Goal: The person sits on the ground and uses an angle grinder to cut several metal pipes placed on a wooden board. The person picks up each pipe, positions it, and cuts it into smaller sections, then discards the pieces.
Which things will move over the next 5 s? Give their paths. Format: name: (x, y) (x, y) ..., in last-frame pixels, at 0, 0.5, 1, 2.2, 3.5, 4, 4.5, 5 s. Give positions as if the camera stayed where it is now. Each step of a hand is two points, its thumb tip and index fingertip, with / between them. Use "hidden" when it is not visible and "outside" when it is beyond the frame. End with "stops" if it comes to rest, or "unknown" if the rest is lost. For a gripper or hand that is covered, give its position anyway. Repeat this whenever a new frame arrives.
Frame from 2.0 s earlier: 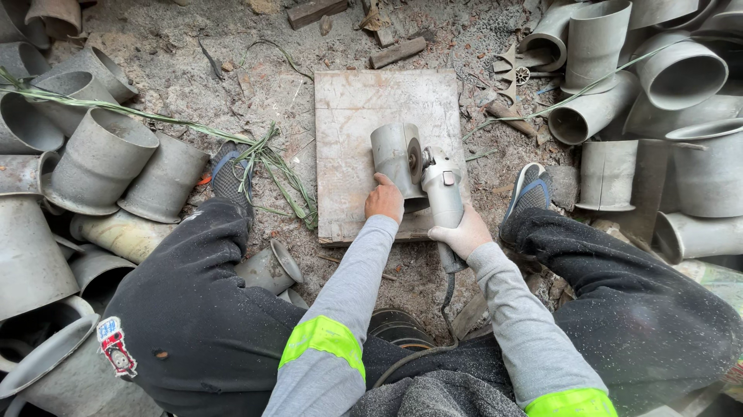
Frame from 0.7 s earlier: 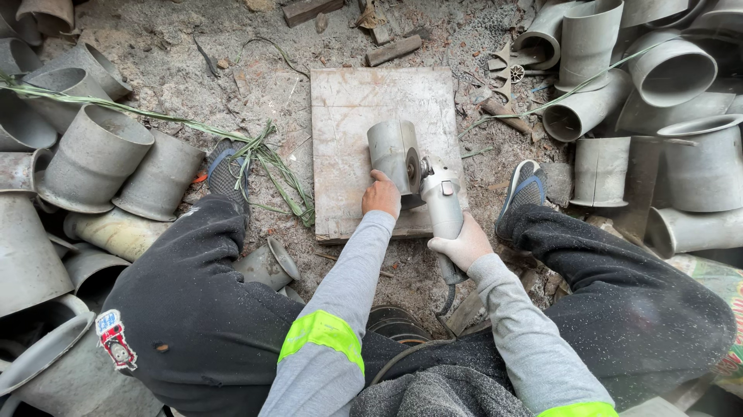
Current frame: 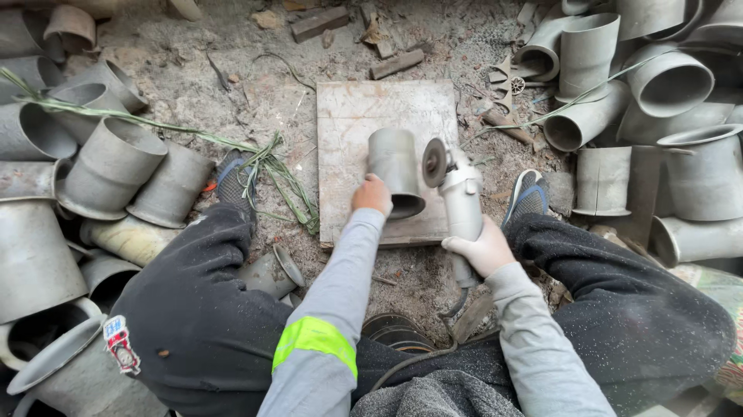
angle grinder: (460, 202) (478, 195) (470, 199) (484, 179) (448, 169) (433, 148) (428, 141) (426, 143)
gray flanged pipe: (395, 173) (338, 126) hidden hidden hidden hidden hidden hidden
gray flanged pipe: (271, 276) (271, 276) (271, 276) (376, 142) (397, 172) stops
left hand: (380, 193)/(366, 179) (317, 103)/(324, 96) (374, 85)/(358, 60) (372, 177)/(372, 171) (381, 207)/(367, 183) (378, 200)/(365, 178) stops
right hand: (447, 242)/(461, 223) (464, 222)/(476, 209) (455, 230)/(463, 219) (464, 216)/(473, 203) (433, 206)/(449, 186) (420, 183)/(439, 165) (415, 175)/(435, 160) (413, 176)/(432, 163)

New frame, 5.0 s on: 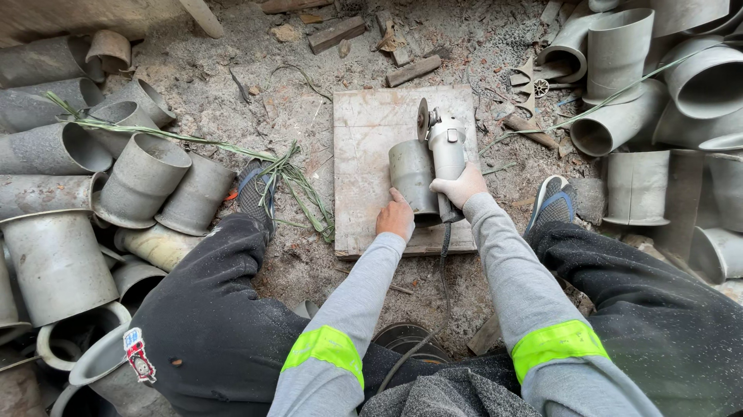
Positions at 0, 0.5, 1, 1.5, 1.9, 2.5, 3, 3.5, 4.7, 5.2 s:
angle grinder: (447, 152) (446, 153) (446, 155) (446, 160) (447, 163) (448, 170) (450, 176) (451, 184) (454, 199) (454, 206)
right hand: (435, 186)/(454, 171) (435, 188)/(454, 172) (435, 190)/(454, 173) (435, 194)/(456, 176) (436, 198)/(456, 183) (436, 206)/(454, 188) (438, 212)/(458, 192) (439, 218)/(462, 194) (443, 235)/(466, 211) (443, 243)/(469, 217)

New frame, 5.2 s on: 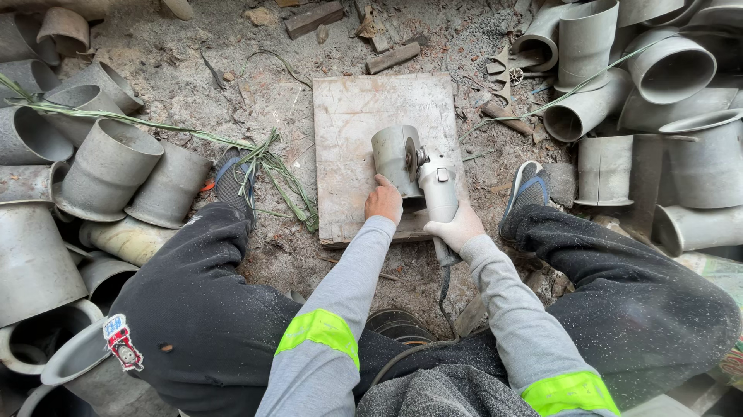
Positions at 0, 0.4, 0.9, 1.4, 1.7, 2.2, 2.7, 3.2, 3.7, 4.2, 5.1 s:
angle grinder: (438, 191) (439, 196) (440, 203) (445, 209) (447, 213) (492, 183) (491, 184) (466, 181) (466, 170) (477, 172) (486, 173)
gray flanged pipe: (397, 164) (397, 164) (398, 165) (400, 164) (399, 161) (337, 219) hidden hidden hidden hidden hidden
gray flanged pipe: hidden hidden hidden hidden hidden (303, 307) (303, 307) (303, 307) (300, 307) (296, 309) (394, 203)
left hand: (389, 190)/(373, 175) (389, 190)/(373, 176) (388, 191)/(373, 176) (389, 189)/(375, 176) (389, 189)/(374, 175) (353, 161)/(353, 159) unknown
right hand: (428, 228)/(452, 202) (429, 234)/(448, 209) (432, 241)/(452, 215) (434, 247)/(456, 223) (438, 251)/(458, 229) (475, 222)/(487, 206) (472, 218)/(483, 207) (453, 211)/(462, 198) (450, 209)/(460, 193) (459, 210)/(470, 195) (466, 212)/(477, 197)

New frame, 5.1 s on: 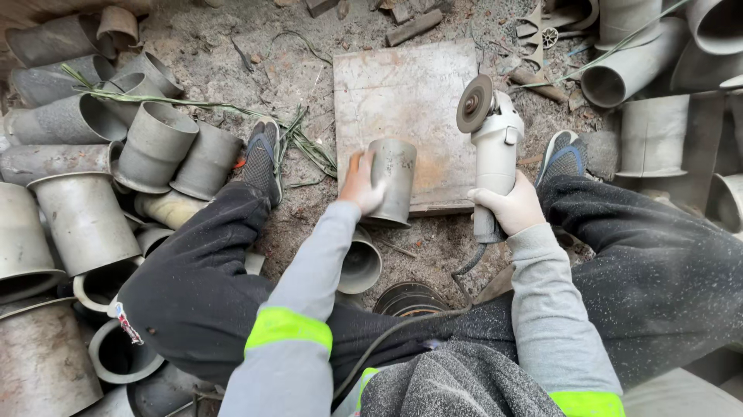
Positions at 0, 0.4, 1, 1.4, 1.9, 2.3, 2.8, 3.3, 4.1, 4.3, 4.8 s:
angle grinder: (496, 151) (487, 151) (460, 153) (440, 120) (427, 105) (428, 104) (428, 106) (430, 109) (429, 118) (430, 120) (432, 128)
gray flanged pipe: (389, 182) (388, 172) (390, 144) (386, 140) (380, 134) stops
left hand: (389, 184)/(370, 149) (364, 209)/(357, 178) (384, 175)/(369, 152) (386, 172)/(371, 149) (387, 169)/(372, 147) stops
right hand: (472, 191)/(487, 176) (464, 191)/(478, 177) (442, 191)/(462, 172) (425, 158)/(442, 135) (417, 143)/(439, 124) (417, 142)/(441, 126) (416, 144)/(438, 127) (418, 146)/(444, 126) (417, 155)/(440, 137) (418, 157)/(439, 141) (419, 166)/(443, 146)

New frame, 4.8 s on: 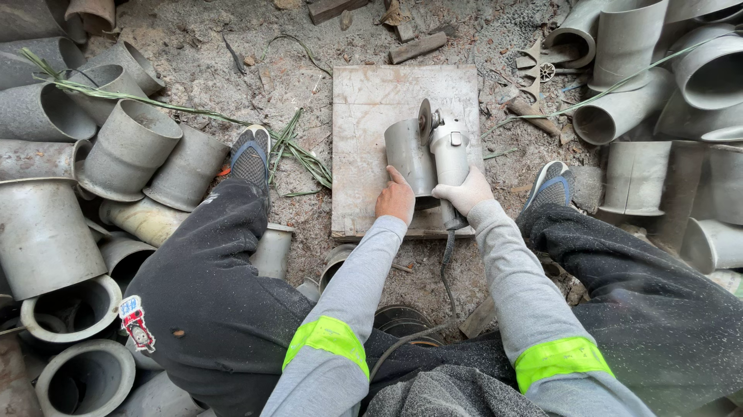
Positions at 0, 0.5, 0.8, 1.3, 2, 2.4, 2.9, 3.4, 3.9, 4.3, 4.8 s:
angle grinder: (449, 155) (450, 162) (451, 166) (451, 174) (454, 184) (455, 190) (456, 196) (458, 201) (459, 204) (461, 209) (504, 197)
gray flanged pipe: (411, 162) (410, 161) (411, 162) (410, 163) (411, 162) (410, 162) (410, 161) (411, 160) (411, 160) (411, 159) (343, 196)
left hand: (400, 186)/(384, 165) (400, 187)/(384, 165) (400, 186)/(384, 165) (400, 186)/(384, 165) (400, 186)/(384, 165) (400, 185)/(384, 165) (400, 184)/(384, 164) (400, 183)/(384, 163) (401, 182)/(385, 163) (399, 180)/(384, 161) (338, 174)/(331, 167)
right hand: (436, 192)/(457, 172) (437, 199)/(458, 178) (438, 203)/(460, 177) (438, 211)/(461, 185) (441, 223)/(461, 200) (442, 229)/(470, 198) (443, 235)/(469, 207) (445, 240)/(467, 214) (447, 244)/(469, 220) (449, 247)/(466, 223) (485, 227)/(495, 213)

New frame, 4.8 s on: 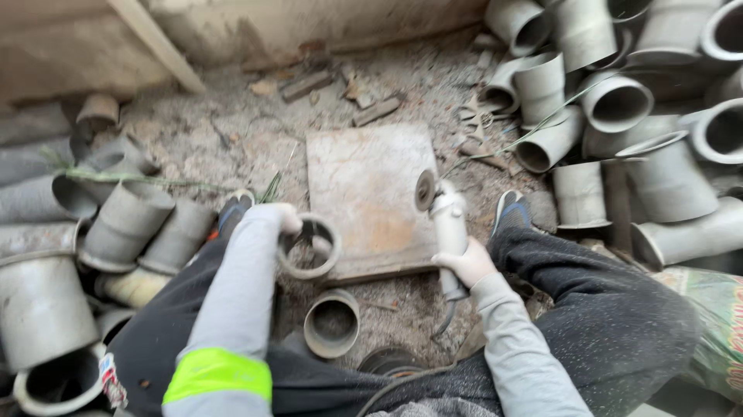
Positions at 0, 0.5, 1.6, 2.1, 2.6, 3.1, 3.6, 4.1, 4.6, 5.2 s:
angle grinder: (448, 228) (458, 222) (443, 211) (440, 210) (418, 188) (402, 176) (394, 171) stops
gray flanged pipe: (332, 323) (332, 323) (354, 239) (377, 218) (379, 211) (374, 207) stops
left hand: (300, 226)/(295, 220) (552, 82)/(582, 62) (320, 191)/(328, 191) (387, 252)/(368, 205) (363, 241)/(348, 210) (358, 234)/(341, 207) stops
right hand: (435, 257)/(445, 244) (445, 249)/(454, 236) (429, 244)/(438, 233) (425, 242)/(437, 231) (405, 220)/(420, 205) (393, 208)/(406, 190) (387, 203)/(406, 185) stops

